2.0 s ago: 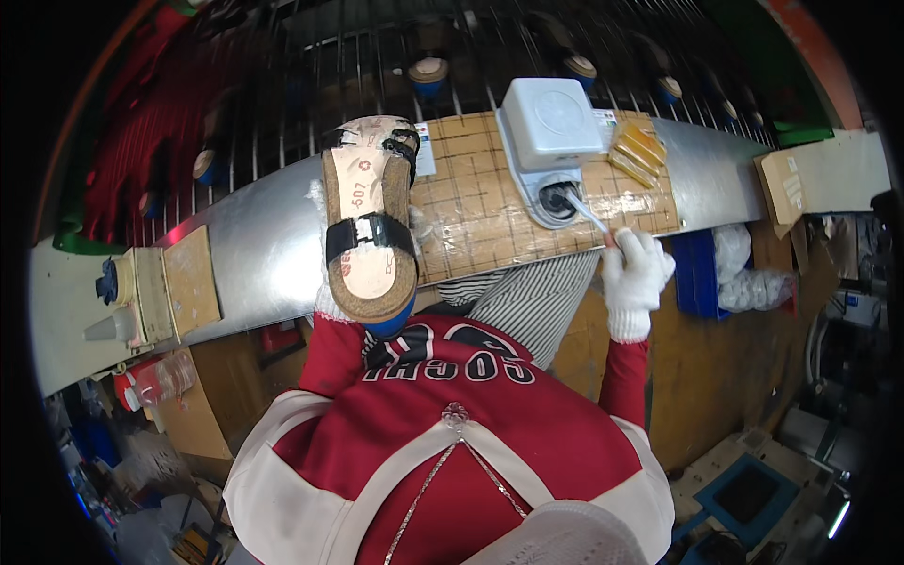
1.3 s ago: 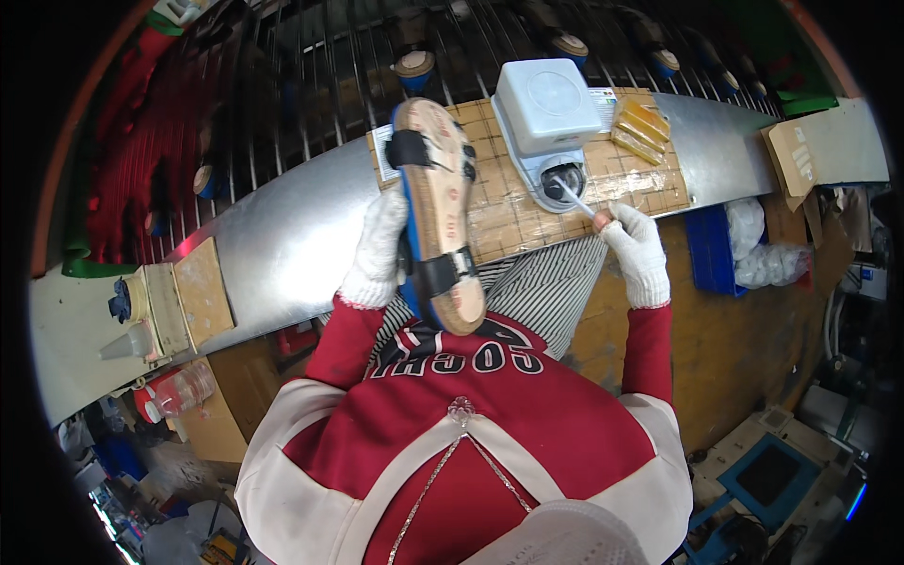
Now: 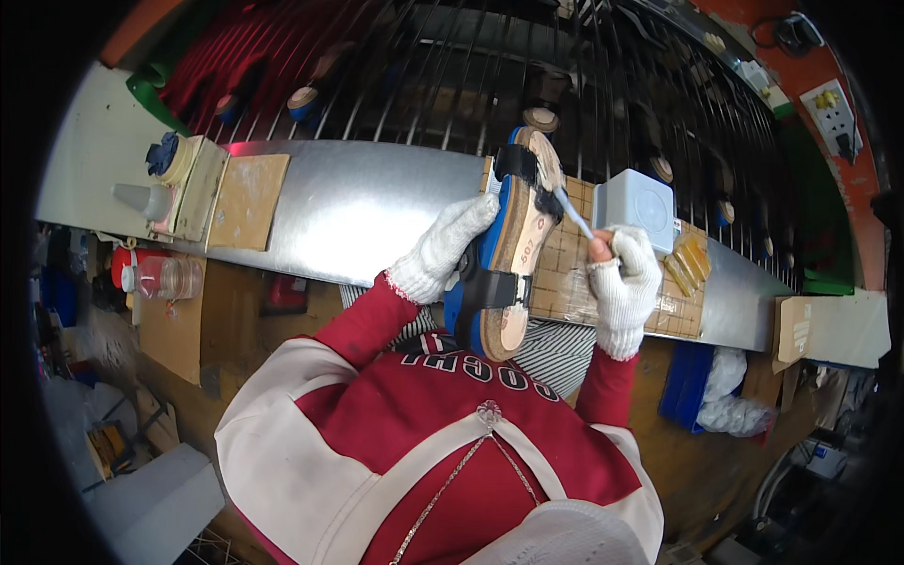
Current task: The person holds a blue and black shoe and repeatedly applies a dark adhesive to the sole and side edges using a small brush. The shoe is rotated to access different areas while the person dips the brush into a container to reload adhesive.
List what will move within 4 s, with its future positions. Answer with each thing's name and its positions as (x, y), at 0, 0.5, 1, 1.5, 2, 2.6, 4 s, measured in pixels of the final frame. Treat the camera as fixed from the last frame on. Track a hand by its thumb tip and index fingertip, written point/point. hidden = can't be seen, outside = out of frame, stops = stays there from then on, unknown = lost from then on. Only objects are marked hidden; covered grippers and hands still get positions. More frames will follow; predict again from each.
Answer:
small pale blue glue brush: (573, 213) (579, 198) (566, 227) (558, 248) (567, 195) (534, 246) (510, 252)
black-strapped sandal on blue last: (511, 243) (514, 238) (527, 228) (541, 202) (519, 217) (469, 207) (468, 262)
left hand: (495, 197)/(524, 207) (506, 200)/(521, 193) (504, 181)/(524, 184) (510, 144)/(527, 149) (493, 159)/(509, 155) (464, 163)/(462, 151) (452, 219)/(522, 259)
right hand: (592, 240)/(595, 234) (598, 229)/(609, 222) (586, 251)/(596, 241) (577, 271)/(589, 261) (583, 230)/(589, 222) (557, 271)/(568, 259) (549, 249)/(556, 235)

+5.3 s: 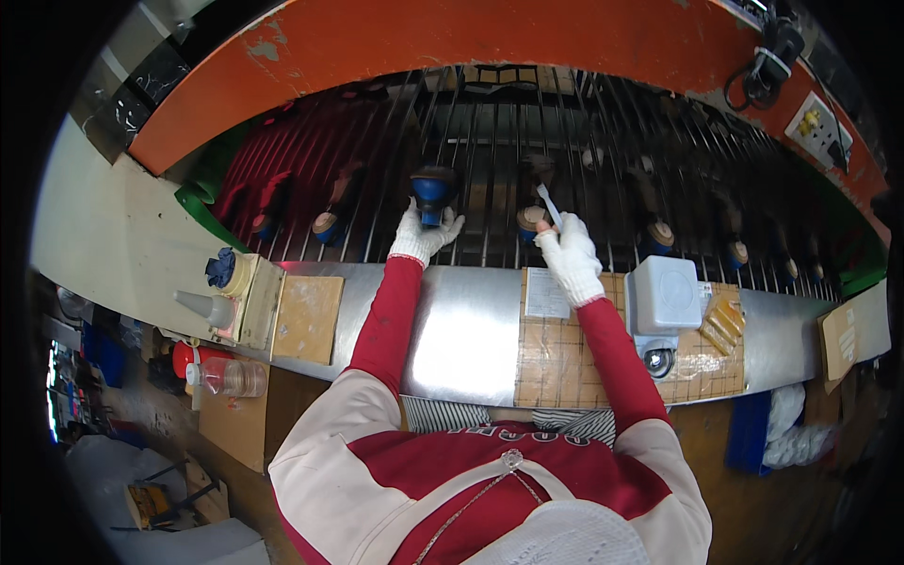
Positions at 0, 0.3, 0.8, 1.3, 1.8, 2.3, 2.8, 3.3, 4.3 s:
small pale blue glue brush: (549, 206) (529, 190) (622, 260) (673, 376) (669, 376) (656, 351) (607, 325) (605, 311) (594, 359)
black-strapped sandal on blue last: (534, 202) (535, 184) (524, 307) (477, 326) (470, 343) (583, 364) (565, 370) (557, 363) (553, 340)
left hand: (408, 199)/(437, 201) (420, 230)/(431, 232) (507, 322)/(542, 287) (505, 373)/(488, 319) (527, 371)/(513, 329) (572, 340)/(572, 334) (559, 369)/(552, 339) (556, 363)/(555, 347) (548, 328)/(551, 332)
right hand: (539, 226)/(558, 225) (513, 214)/(543, 205) (596, 322)/(610, 302) (681, 400)/(686, 401) (680, 389)/(683, 393) (674, 380)/(684, 376) (620, 353)/(629, 342) (629, 327)/(638, 313) (610, 376)/(613, 365)

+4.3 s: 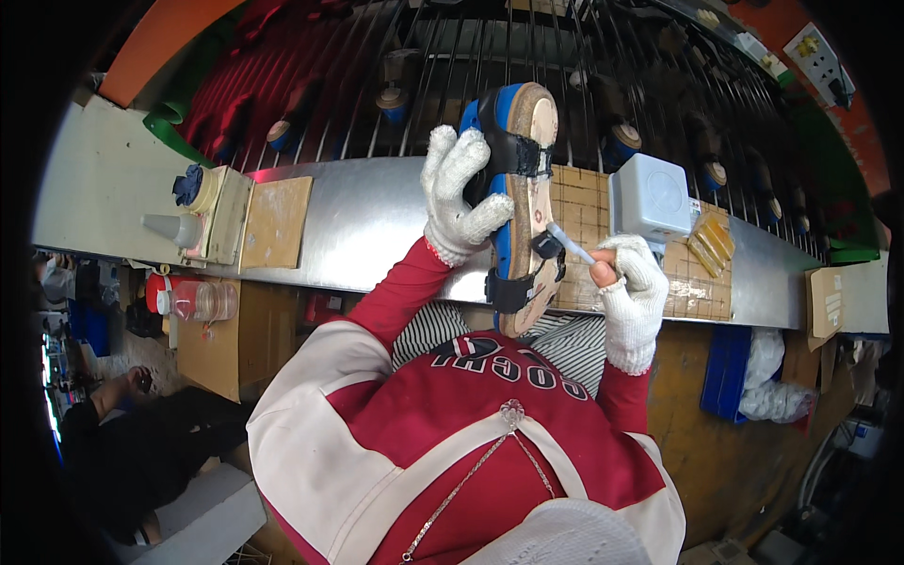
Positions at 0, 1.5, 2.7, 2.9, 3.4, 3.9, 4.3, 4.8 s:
small pale blue glue brush: (569, 244) (563, 268) (561, 217) (563, 248) (574, 214) (586, 219) (601, 192) (602, 170)
black-strapped sandal on blue last: (520, 208) (521, 203) (506, 197) (506, 193) (512, 186) (530, 180) (546, 171) (562, 227)
left hand: (517, 207)/(518, 200) (520, 189)/(519, 180) (499, 181)/(495, 150) (492, 171)/(493, 139) (499, 169)/(496, 129) (522, 183)/(507, 116) (542, 219)/(522, 136) (554, 308)/(584, 241)
right hand: (587, 264)/(590, 254) (585, 275)/(599, 258) (580, 248)/(590, 240) (578, 271)/(584, 262) (590, 246)/(600, 236) (596, 242)/(604, 228) (607, 215)/(614, 202) (607, 193)/(613, 180)

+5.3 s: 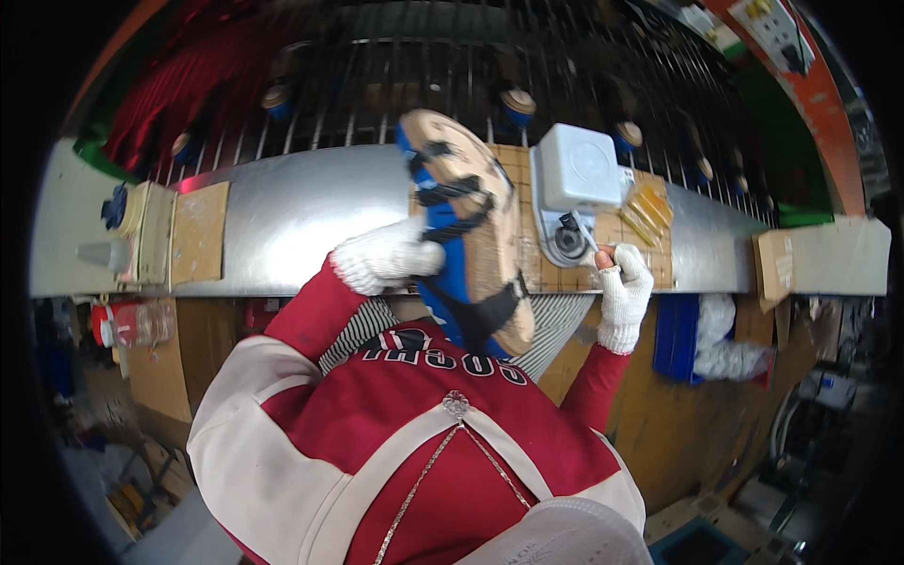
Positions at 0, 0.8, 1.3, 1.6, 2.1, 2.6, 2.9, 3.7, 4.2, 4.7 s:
small pale blue glue brush: (585, 234) (577, 239) (519, 194) (502, 166) (505, 169) (524, 191) (507, 207) (499, 209) (490, 232) (518, 184)
black-strapped sandal on blue last: (466, 233) (464, 231) (461, 228) (450, 228) (442, 222) (457, 224) (449, 228) (440, 221) (433, 205) (442, 222)
left hand: (458, 248)/(477, 209) (431, 180)/(465, 186) (455, 224)/(457, 198) (445, 229)/(440, 201) (436, 200)/(447, 183) (442, 187)/(459, 180) (433, 189)/(449, 182) (432, 193)/(437, 184) (434, 174)/(435, 162) (434, 192)/(441, 171)
right hand: (594, 255)/(597, 251) (596, 260)/(601, 256) (539, 223)/(550, 215) (525, 195)/(537, 187) (529, 192)/(535, 180) (547, 201)/(553, 193) (529, 229)/(535, 224) (525, 232)/(537, 223) (520, 250)/(531, 240) (530, 219)/(538, 209)

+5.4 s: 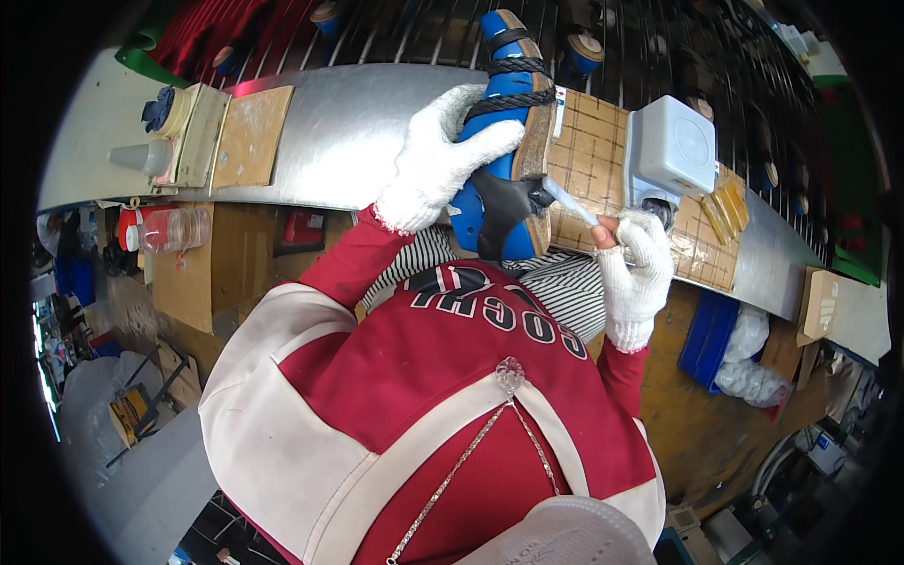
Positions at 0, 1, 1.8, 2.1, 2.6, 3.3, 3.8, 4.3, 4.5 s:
small pale blue glue brush: (569, 202) (569, 194) (560, 161) (553, 171) (556, 186) (553, 146) (514, 53) (573, 28) (555, 13)
black-strapped sandal on blue last: (508, 138) (501, 141) (511, 156) (508, 180) (488, 104) (482, 94) (454, 76) outside outside
black-strapped sandal on blue last: (582, 41) (582, 41) (582, 41) (582, 41) (582, 41) (582, 41) (582, 41) (582, 41) outside
left hand: (518, 132)/(499, 97) (508, 111)/(497, 87) (535, 159)/(558, 124) (494, 148)/(542, 181) (488, 94)/(490, 68) (484, 104)/(486, 80) (410, 62)/(460, 61) outside/(443, 5) (427, 21)/(448, 24)
right hand: (592, 232)/(602, 220) (597, 227)/(608, 215) (579, 184)/(588, 166) (585, 185)/(594, 169) (577, 214)/(590, 201) (573, 173)/(585, 166) (549, 84)/(563, 81) (567, 43)/(577, 48) (544, 39)/(570, 38)

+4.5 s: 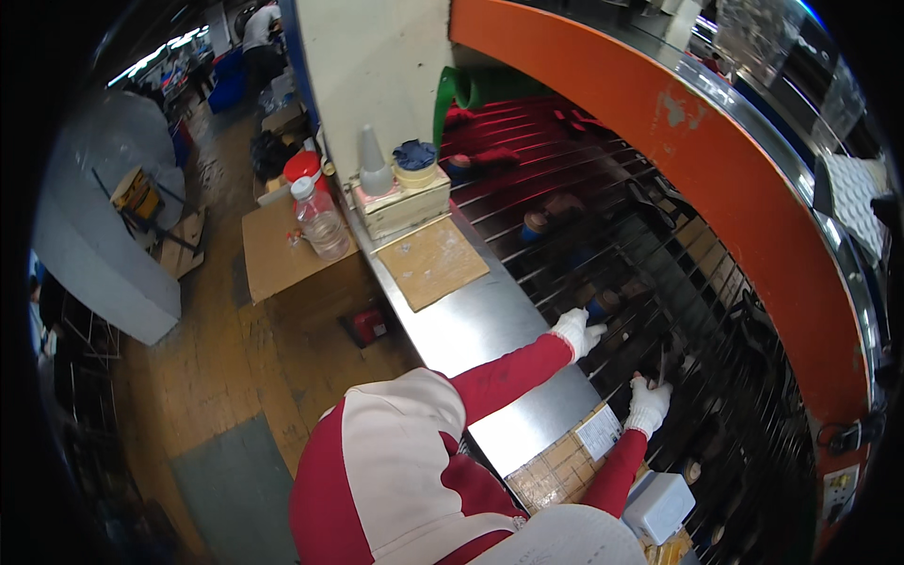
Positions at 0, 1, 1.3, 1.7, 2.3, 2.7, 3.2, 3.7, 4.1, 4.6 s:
small pale blue glue brush: (662, 364) (608, 551) (610, 540) (613, 534) (606, 549) (633, 526) (650, 490) (632, 494) (649, 499) (637, 496)
black-strapped sandal on blue last: (655, 364) (550, 472) (524, 456) (530, 407) (567, 483) (601, 496) (595, 484) (594, 483) (602, 483) (600, 476)
left hand: (591, 308)/(599, 318) (527, 468)/(571, 436) (528, 449)/(564, 407) (516, 438)/(542, 394) (576, 467)/(594, 456) (595, 491)/(621, 482) (581, 478)/(603, 479) (584, 473)/(609, 476) (594, 473)/(621, 472) (595, 464)/(614, 468)
right hand: (641, 378)/(655, 387) outside (598, 560)/(602, 564) (601, 556)/(606, 557) (600, 561)/(594, 559) (622, 546)/(636, 547) (636, 516)/(648, 517) (630, 520)/(643, 519) (638, 523)/(650, 521) (630, 523)/(643, 524)

